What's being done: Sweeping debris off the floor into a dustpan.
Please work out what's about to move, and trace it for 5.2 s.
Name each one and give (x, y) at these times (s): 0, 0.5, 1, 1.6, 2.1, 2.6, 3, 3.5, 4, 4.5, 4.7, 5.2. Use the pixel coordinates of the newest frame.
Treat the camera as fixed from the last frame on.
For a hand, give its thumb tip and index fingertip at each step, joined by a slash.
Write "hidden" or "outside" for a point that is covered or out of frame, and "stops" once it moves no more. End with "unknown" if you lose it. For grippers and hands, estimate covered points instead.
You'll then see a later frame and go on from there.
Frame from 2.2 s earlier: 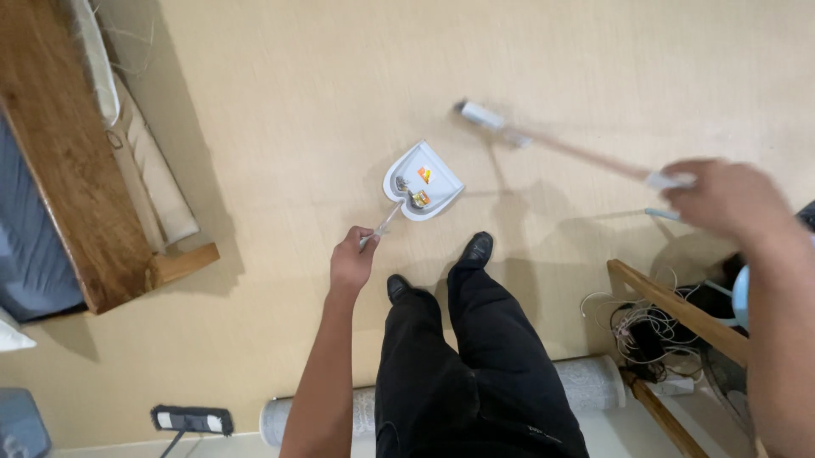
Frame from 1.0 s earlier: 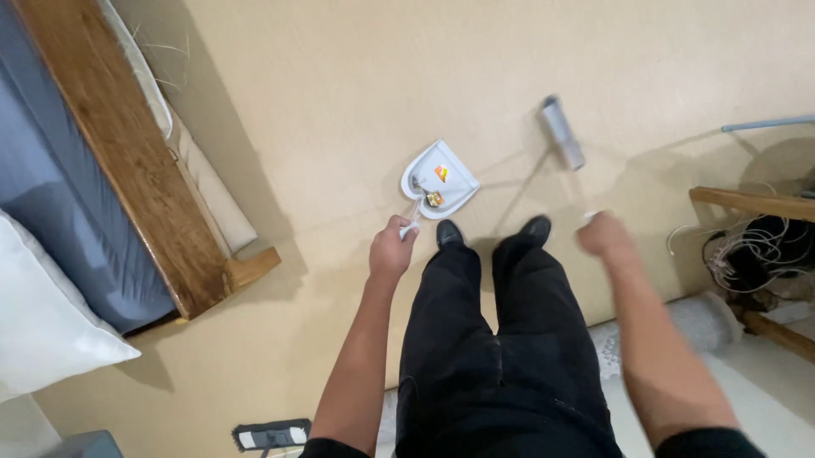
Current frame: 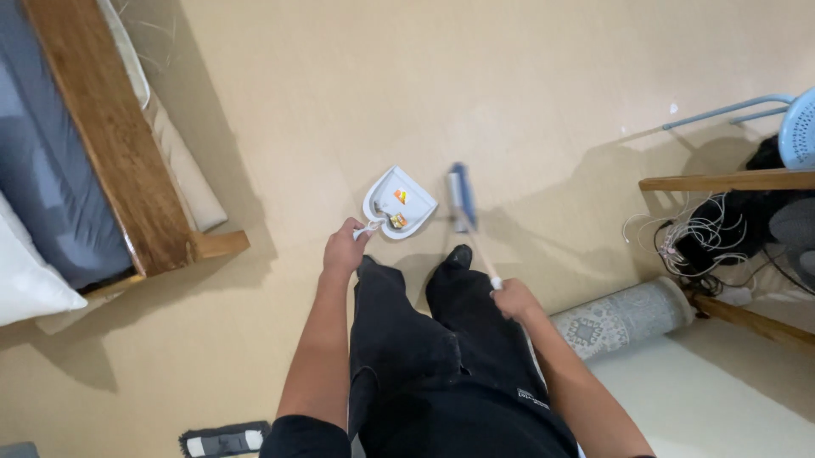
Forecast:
small broom with blue bristles and wooden handle: (470, 225) (520, 226) (353, 257) (354, 235) (386, 179) (293, 250) (264, 204) (211, 287) (369, 260) (249, 324) (266, 327) (259, 340)
white long-handled dustpan: (396, 206) (336, 226) (270, 252) (237, 258) (238, 251) (216, 255) (167, 280) (134, 294) (160, 308) (174, 316) (168, 320) (127, 347)
small crumpled candy wrapper: (397, 221) (335, 239) (270, 266) (240, 272) (241, 264) (220, 266) (169, 293) (135, 304) (213, 308) (252, 310) stops
left hand: (370, 232)/(359, 229) (293, 264)/(286, 259) (255, 277)/(251, 272) (211, 296)/(205, 288) (198, 298)/(191, 298) (194, 299)/(188, 295) (138, 332)/(133, 327) (115, 343)/(108, 338) (124, 356)/(118, 350) (143, 348)/(135, 342) (130, 359)/(124, 353) (98, 382)/(92, 377)
right hand: (494, 294)/(499, 302) (555, 296)/(560, 309) (404, 308)/(414, 304) (381, 277)/(390, 282) (463, 211)/(466, 212) (346, 276)/(355, 271) (334, 187)/(349, 183) (257, 334)/(264, 324) (407, 349)/(419, 346) (300, 377)/(307, 369) (342, 389)/(350, 390) (269, 399)/(282, 393)

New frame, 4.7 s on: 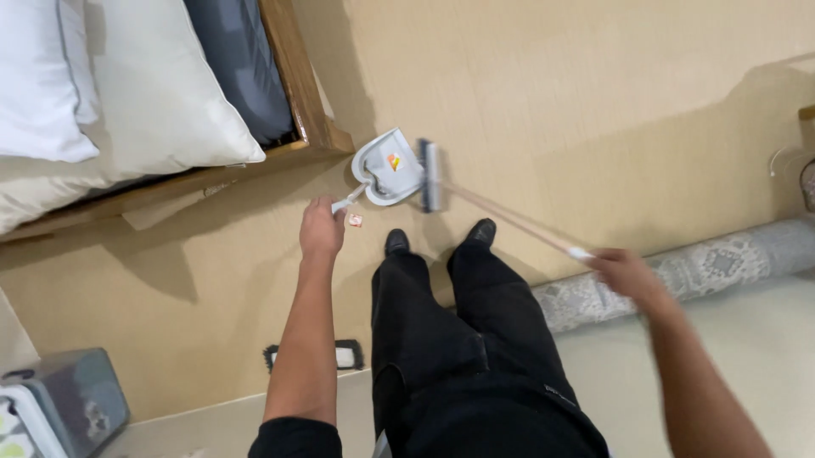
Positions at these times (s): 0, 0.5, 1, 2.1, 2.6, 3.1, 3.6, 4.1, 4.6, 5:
small broom with blue bristles and wooden handle: (474, 198) (446, 220) (372, 105) (320, 206) (303, 267) (341, 273) (262, 308) (297, 353) (339, 318) (435, 281)
white long-handled dustpan: (385, 172) (340, 198) (321, 204) (276, 268) (271, 301) (285, 323) (269, 362) (275, 369) (289, 339) (346, 264)
small crumpled candy wrapper: (355, 220) (355, 220) (355, 220) hidden (287, 268) (289, 290) (285, 360) (290, 365) (306, 340) (401, 295)
left hand: (342, 213)/(335, 206) (306, 236)/(298, 231) (308, 254)/(300, 254) (244, 329)/(240, 333) (257, 355)/(255, 357) (285, 375)/(281, 379) (290, 415)/(292, 418) (295, 407)/(293, 410) (299, 394)/(302, 390) (327, 333)/(326, 328)
right hand: (590, 261)/(589, 265) (464, 281)/(472, 278) (433, 171)/(432, 160) (388, 249)/(389, 239) (372, 275)/(373, 264) (405, 302)/(408, 291) (328, 307)/(329, 294) (357, 350)/(353, 335) (441, 350)/(427, 328) (548, 367)/(533, 337)

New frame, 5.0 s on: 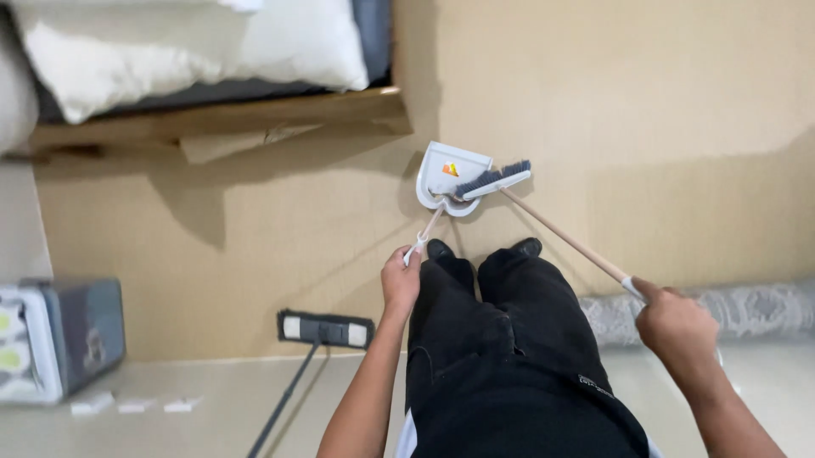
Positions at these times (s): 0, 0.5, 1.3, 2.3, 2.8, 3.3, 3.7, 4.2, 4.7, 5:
small broom with blue bristles and wooden handle: (535, 215) (713, 252) (751, 293) (503, 166) (658, 131) (775, 103) (580, 135) (442, 180) (568, 221) (503, 279)
white long-handled dustpan: (450, 183) (647, 171) outside outside outside outside (780, 180) (647, 237) (665, 267) (702, 304)
small crumpled candy wrapper: (490, 230) (641, 188) (789, 156) (783, 121) outside outside (751, 166) (635, 219) (648, 243) (677, 274)
left hand: (417, 247)/(412, 247) (572, 192)/(562, 196) (814, 113)/(796, 104) outside outside outside outside (697, 208)/(698, 211) (732, 255)/(732, 258) (792, 291)/(791, 291)
right hand: (654, 307)/(635, 279) (800, 398)/(799, 377) (687, 352)/(678, 361) (453, 106)/(452, 92) (668, 63)/(655, 54) (750, 1)/(721, 11) (579, 24)/(577, 11) (469, 109)/(457, 109) (536, 128)/(518, 133) (509, 220)/(497, 213)

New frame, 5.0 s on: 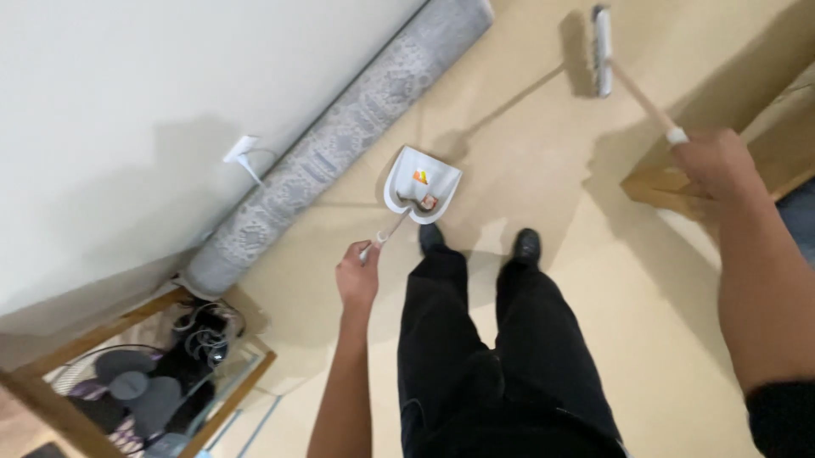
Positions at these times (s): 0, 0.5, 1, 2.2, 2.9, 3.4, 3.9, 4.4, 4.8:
small broom with blue bristles and wooden handle: (624, 80) (407, 180) (535, 124) (736, 124) (700, 99) (531, 149) (560, 88) (374, 234) (419, 284)
white long-handled dustpan: (419, 188) (364, 179) (389, 178) (595, 121) (538, 130) (480, 145) (382, 195) (339, 240) (340, 277)
small crumpled candy wrapper: (429, 202) (371, 194) (392, 192) (590, 136) (543, 147) (482, 160) (391, 210) (348, 252) (349, 290)
left hand: (376, 245)/(367, 245) (336, 227)/(329, 228) (355, 230)/(349, 227) (554, 175)/(540, 173) (498, 182)/(483, 183) (464, 192)/(452, 194) (346, 263)/(340, 263) (309, 284)/(303, 284) (295, 332)/(290, 329)
right hand: (678, 147)/(684, 147) (453, 255)/(458, 248) (596, 217)/(604, 215) (742, 197)/(749, 192) outside (592, 224)/(594, 220) (626, 148)/(634, 141) (428, 304)/(433, 295) (501, 368)/(505, 351)

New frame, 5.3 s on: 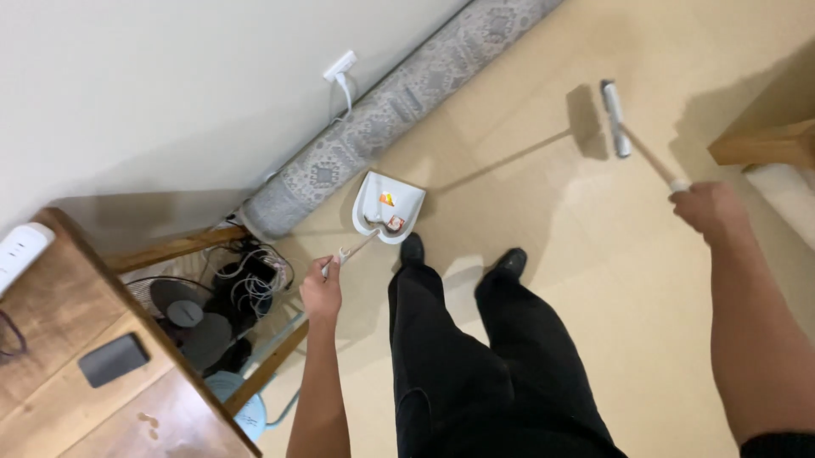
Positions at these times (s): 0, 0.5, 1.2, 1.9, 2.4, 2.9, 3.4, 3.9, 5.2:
small broom with blue bristles and wooden handle: (635, 141) (414, 180) (462, 321) (373, 377) (523, 318) (432, 354) (476, 422) outside outside
white long-handled dustpan: (386, 211) (328, 216) (326, 304) (325, 364) (346, 374) (365, 380) outside outside outside
small crumpled candy wrapper: (396, 224) (335, 228) (331, 317) (327, 377) (347, 386) (368, 393) outside outside outside
left hand: (335, 259)/(329, 259) (292, 258)/(288, 257) (293, 341)/(289, 335) (310, 394)/(305, 388) (326, 412)/(321, 407) (350, 425)/(343, 422) outside outside outside
right hand: (673, 202)/(684, 204) (424, 257)/(431, 252) (537, 433)/(537, 424) outside/(406, 450) (569, 396)/(572, 385) (459, 430)/(465, 421) outside outside outside

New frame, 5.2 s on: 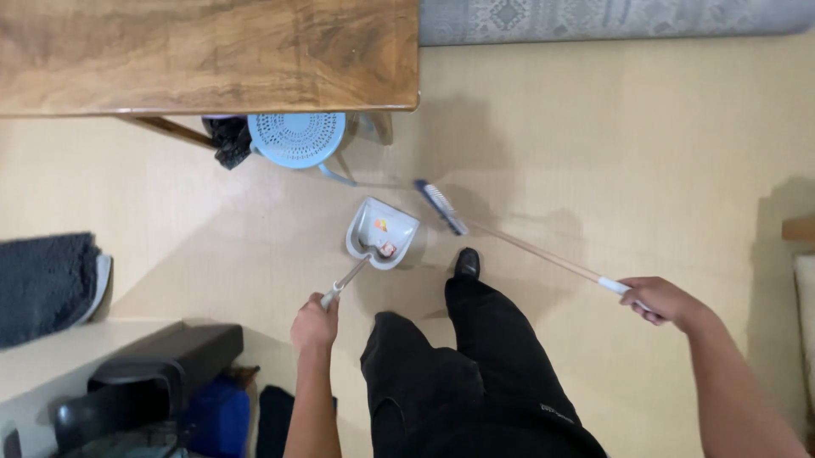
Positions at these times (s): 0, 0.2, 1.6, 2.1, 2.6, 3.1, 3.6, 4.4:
small broom with blue bristles and wooden handle: (497, 234) (535, 258) (488, 447) (462, 444) (363, 390) (449, 452) outside (804, 393)
white long-handled dustpan: (379, 237) (366, 266) (404, 392) (366, 384) (315, 362) (379, 368) (518, 395) (709, 332)
small crumpled candy wrapper: (387, 249) (371, 279) (395, 404) (363, 399) (312, 377) (372, 384) (511, 410) (701, 346)
left hand: (336, 299)/(324, 302) (320, 323)/(307, 322) (361, 420)/(350, 406) (304, 408)/(293, 395) (264, 378)/(255, 370) (339, 372)/(331, 361) (478, 396)/(467, 384) (682, 341)/(667, 330)
right hand: (623, 300)/(612, 289) (625, 342)/(618, 336) outside outside (362, 453)/(366, 451) outside outside outside

